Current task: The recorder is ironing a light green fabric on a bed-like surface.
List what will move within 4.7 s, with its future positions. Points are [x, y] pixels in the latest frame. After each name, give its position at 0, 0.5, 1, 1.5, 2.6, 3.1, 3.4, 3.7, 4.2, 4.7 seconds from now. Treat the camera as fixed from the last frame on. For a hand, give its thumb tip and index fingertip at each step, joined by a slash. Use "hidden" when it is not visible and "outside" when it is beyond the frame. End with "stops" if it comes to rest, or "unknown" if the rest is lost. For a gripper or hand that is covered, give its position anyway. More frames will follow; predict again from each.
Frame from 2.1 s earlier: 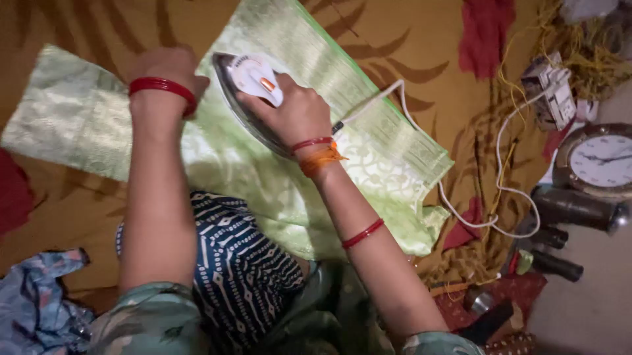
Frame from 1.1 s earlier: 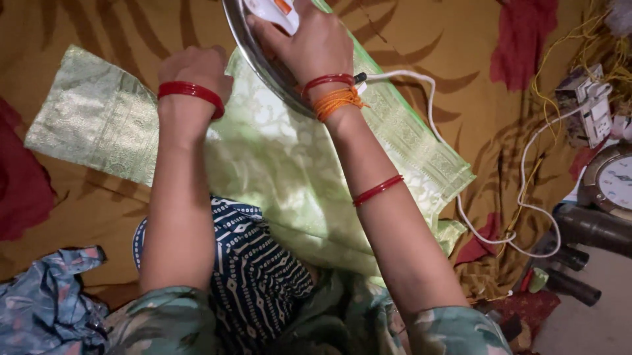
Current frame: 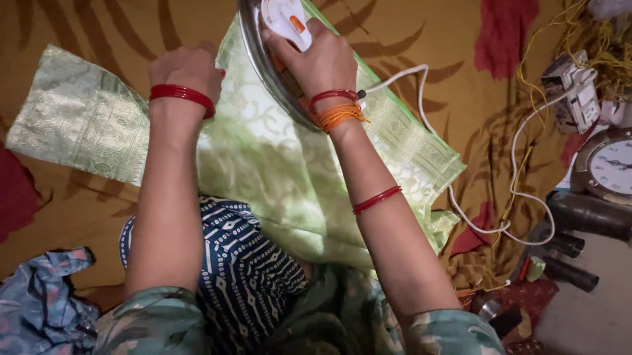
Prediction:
orange and white corded iron: [286, 54] [295, 36] [302, 25] [307, 62] [319, 50] [322, 106] [325, 118] [323, 127] [354, 148] [381, 173]
left hand: [219, 68]/[206, 63] [221, 64]/[210, 60] [219, 62]/[212, 59] [210, 63]/[206, 59] [330, 72]/[308, 14] [331, 106]/[315, 78] [329, 119]/[316, 92] [323, 136]/[330, 111] [365, 159]/[362, 135] [398, 186]/[386, 163]
right hand: [266, 36]/[301, 37] outside/[307, 1] outside [308, 34]/[305, 42] [385, 147]/[394, 141] [395, 263]/[400, 257] [412, 216]/[408, 218] [410, 172]/[413, 181] [406, 176]/[418, 176] [390, 181]/[394, 186]

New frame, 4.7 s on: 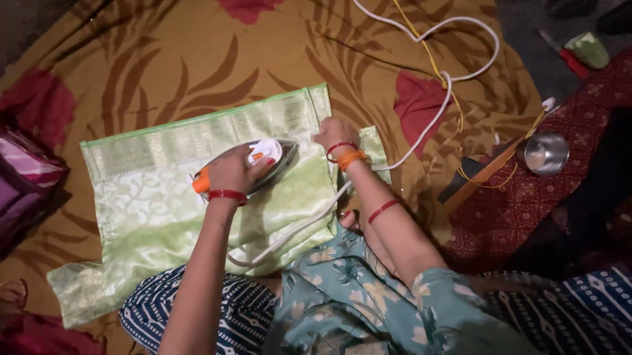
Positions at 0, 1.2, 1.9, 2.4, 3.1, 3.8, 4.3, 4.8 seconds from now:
orange and white corded iron: [249, 168] [265, 138] [271, 151] [276, 128] [287, 116] [287, 116] [290, 100] [292, 117]
left hand: [271, 161]/[252, 154] [281, 125]/[260, 122] [294, 144]/[272, 138] [293, 110]/[271, 115] [294, 84]/[282, 96] [290, 101]/[282, 105] [291, 79]/[285, 83] [295, 109]/[284, 105]
right hand: [314, 139]/[325, 136] [319, 137]/[321, 122] [318, 180]/[320, 134] [318, 183]/[321, 135] [320, 167]/[325, 130] [323, 158]/[326, 128] [328, 152]/[321, 128] [330, 142]/[321, 125]

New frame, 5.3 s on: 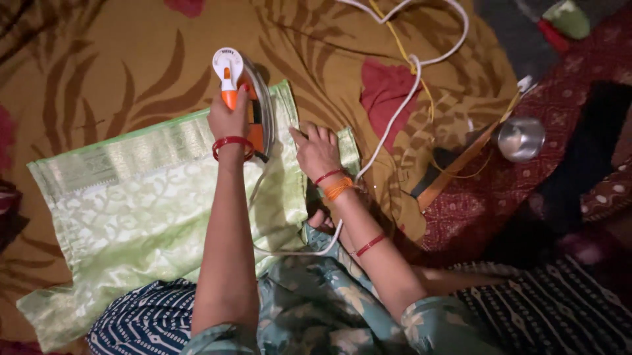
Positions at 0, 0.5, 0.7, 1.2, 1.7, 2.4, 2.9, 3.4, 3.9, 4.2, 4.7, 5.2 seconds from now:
orange and white corded iron: [242, 106] [255, 137] [250, 130] [254, 127] [252, 154] [249, 168] [215, 153] [203, 173] [173, 182] [137, 170] [143, 202] [108, 168]
left hand: [244, 87]/[232, 94] [202, 181]/[184, 168] [203, 188]/[175, 170] [202, 192]/[176, 171] [184, 202]/[144, 175] [183, 209]/[134, 181] [181, 207]/[130, 179] [173, 213]/[121, 189] [166, 205]/[115, 190] [161, 206]/[106, 192] [154, 209]/[99, 197] [142, 207]/[93, 197]
right hand: [304, 147]/[292, 127] [240, 136]/[254, 98] [239, 122]/[254, 83] [240, 119]/[248, 96] [243, 152]/[259, 129] [251, 175]/[257, 153] [214, 156]/[221, 131] [200, 174]/[204, 152] [170, 188]/[181, 161] [117, 171]/[138, 143] [136, 208]/[150, 178] [82, 172]/[104, 144]

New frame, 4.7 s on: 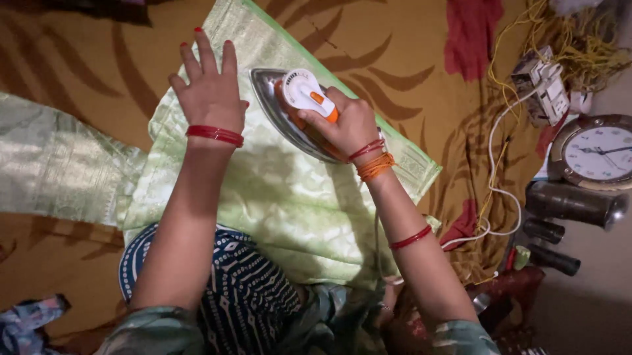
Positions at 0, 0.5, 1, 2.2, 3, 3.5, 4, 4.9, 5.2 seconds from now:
orange and white corded iron: [299, 112] [308, 59] [283, 135] [246, 101] [259, 114] [274, 119] [305, 137] [349, 158] [363, 126]
left hand: [246, 106]/[226, 43] [235, 91]/[216, 33] [194, 88]/[188, 76] [203, 103]/[182, 98] [202, 93]/[181, 83] [191, 88]/[171, 80] [241, 99]/[255, 57] [279, 124]/[285, 70] [291, 145]/[297, 90]
right hand: [301, 114]/[324, 105] [301, 41]/[323, 42] [278, 143]/[295, 117] [236, 105]/[252, 75] [246, 117]/[273, 98] [264, 118]/[290, 106] [297, 137]/[322, 134] [349, 161]/[369, 156] [368, 117]/[386, 114]

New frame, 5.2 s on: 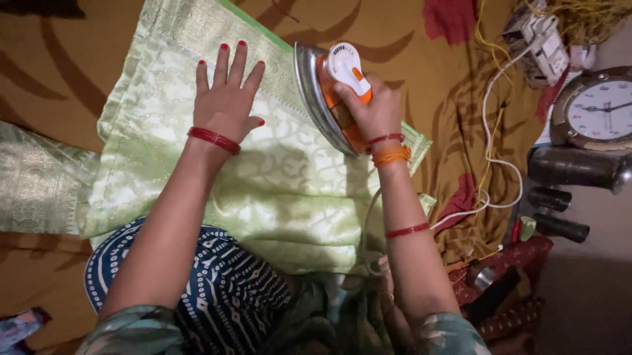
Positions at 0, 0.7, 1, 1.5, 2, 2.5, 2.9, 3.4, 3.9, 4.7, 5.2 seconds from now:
orange and white corded iron: [334, 97] [374, 144] [385, 122] [386, 161] [403, 137] [379, 150] [370, 130] [372, 115] [357, 146] [324, 102] [299, 74]
left hand: [260, 124]/[259, 63] [257, 124]/[258, 65] [254, 125]/[258, 68] [250, 124]/[252, 67] [254, 123]/[258, 65] [243, 115]/[236, 49] [243, 113]/[238, 51] [236, 111]/[226, 46] [216, 92]/[205, 39] [225, 86]/[211, 40] [235, 84]/[231, 43]
right hand: [337, 87]/[358, 82] [374, 147]/[395, 144] [391, 119]/[406, 115] [390, 166]/[406, 158] [407, 140]/[429, 136] [383, 159]/[405, 150] [376, 141]/[398, 128] [374, 114]/[394, 109] [362, 154]/[377, 144] [328, 102]/[350, 96] [302, 59]/[325, 64]

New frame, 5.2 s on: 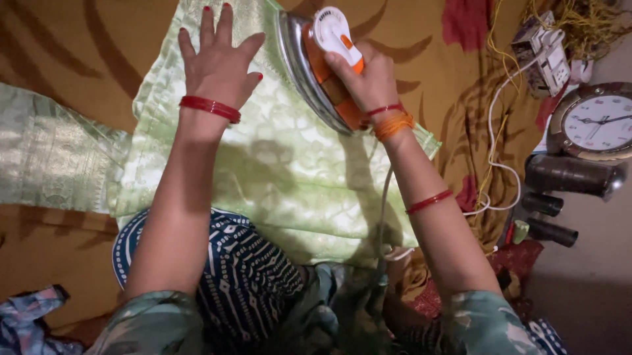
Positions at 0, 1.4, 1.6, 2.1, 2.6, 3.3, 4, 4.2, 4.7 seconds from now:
orange and white corded iron: [324, 71] [301, 106] [291, 84] [276, 124] [272, 90] [302, 130] [324, 113] [329, 93] [339, 115]
left hand: [257, 77]/[258, 34] [236, 70]/[240, 26] [217, 63]/[222, 9] [197, 62]/[205, 7] [201, 66]/[208, 17] [211, 75]/[197, 29] [262, 97]/[238, 21] stops
right hand: [330, 57]/[349, 64] [307, 118]/[323, 91] [293, 86]/[312, 69] [272, 129]/[289, 104] [267, 86]/[294, 75] [303, 133]/[321, 125] [328, 113]/[351, 110] [332, 90]/[356, 89] [342, 112]/[363, 110]

